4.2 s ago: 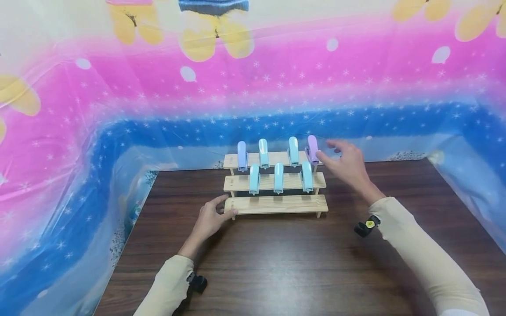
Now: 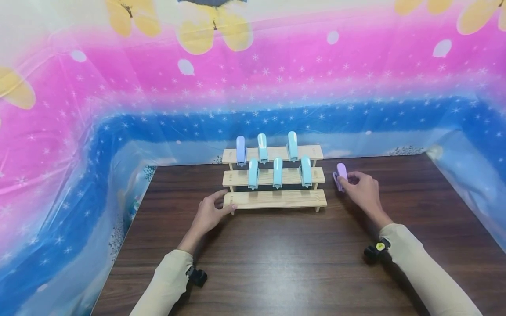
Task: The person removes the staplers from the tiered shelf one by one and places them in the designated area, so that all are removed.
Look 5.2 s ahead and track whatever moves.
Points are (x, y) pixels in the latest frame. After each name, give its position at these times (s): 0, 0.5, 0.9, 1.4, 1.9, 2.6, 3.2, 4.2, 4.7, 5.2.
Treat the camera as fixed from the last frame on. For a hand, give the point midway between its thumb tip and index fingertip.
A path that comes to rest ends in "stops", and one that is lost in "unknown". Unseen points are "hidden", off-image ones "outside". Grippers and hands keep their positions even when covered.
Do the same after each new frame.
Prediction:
right hand: (334, 175) (336, 179) (336, 180) (340, 173) (336, 162) (318, 148) (298, 147) (285, 148) stops

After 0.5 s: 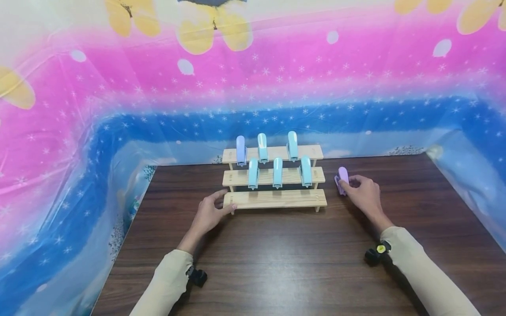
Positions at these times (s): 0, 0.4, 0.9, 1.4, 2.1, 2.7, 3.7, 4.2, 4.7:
right hand: (336, 179) (336, 180) (339, 173) (336, 162) (318, 148) (298, 147) (285, 147) stops

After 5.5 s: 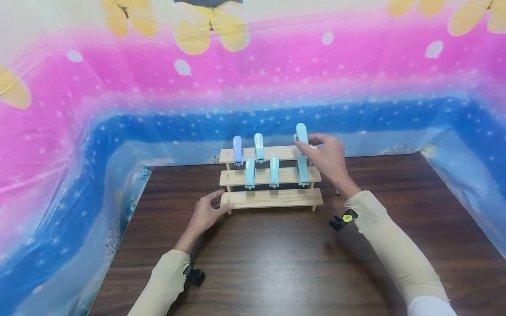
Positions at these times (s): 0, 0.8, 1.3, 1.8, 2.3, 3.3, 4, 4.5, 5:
light teal stapler: (301, 139) (333, 142) (351, 148) (363, 157) (359, 171) (354, 178) stops
right hand: (293, 143) (322, 146) (340, 151) (353, 159) (351, 171) (347, 178) (350, 171) (343, 159) (320, 150)

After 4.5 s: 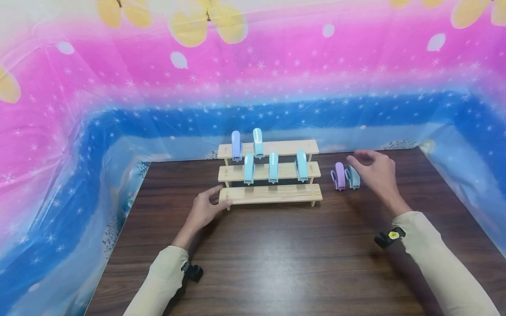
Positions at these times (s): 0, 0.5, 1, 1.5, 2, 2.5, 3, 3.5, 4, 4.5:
light teal stapler: (258, 142) (258, 142) (258, 142) (258, 142) (258, 142) (258, 143) (257, 143) (258, 143) (261, 136) (275, 129)
right hand: (342, 155) (320, 146) (293, 143) (268, 139) (257, 137) (254, 141) (251, 145) (252, 146) (255, 138) (269, 134)

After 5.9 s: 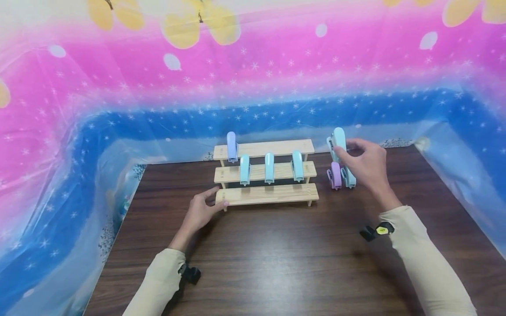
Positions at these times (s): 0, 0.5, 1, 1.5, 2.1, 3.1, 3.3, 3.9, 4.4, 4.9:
light teal stapler: (339, 143) (362, 152) (371, 161) (367, 170) (365, 173) stops
right hand: (330, 146) (352, 153) (363, 161) (359, 168) (357, 171) (364, 161) (361, 158) (335, 150) (306, 146) (283, 142)

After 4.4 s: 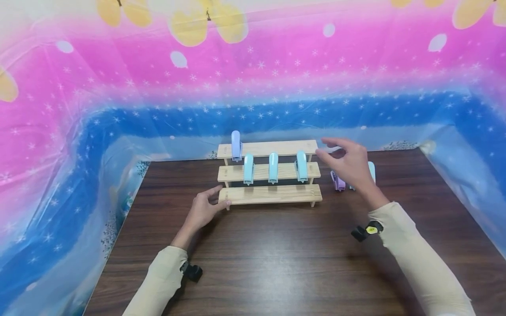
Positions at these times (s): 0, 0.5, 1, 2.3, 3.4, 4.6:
periwinkle blue stapler: (236, 146) (236, 146) (236, 146) (236, 145) (236, 146) (244, 133)
right hand: (311, 146) (288, 142) (266, 142) (232, 145) (230, 151) (239, 140)

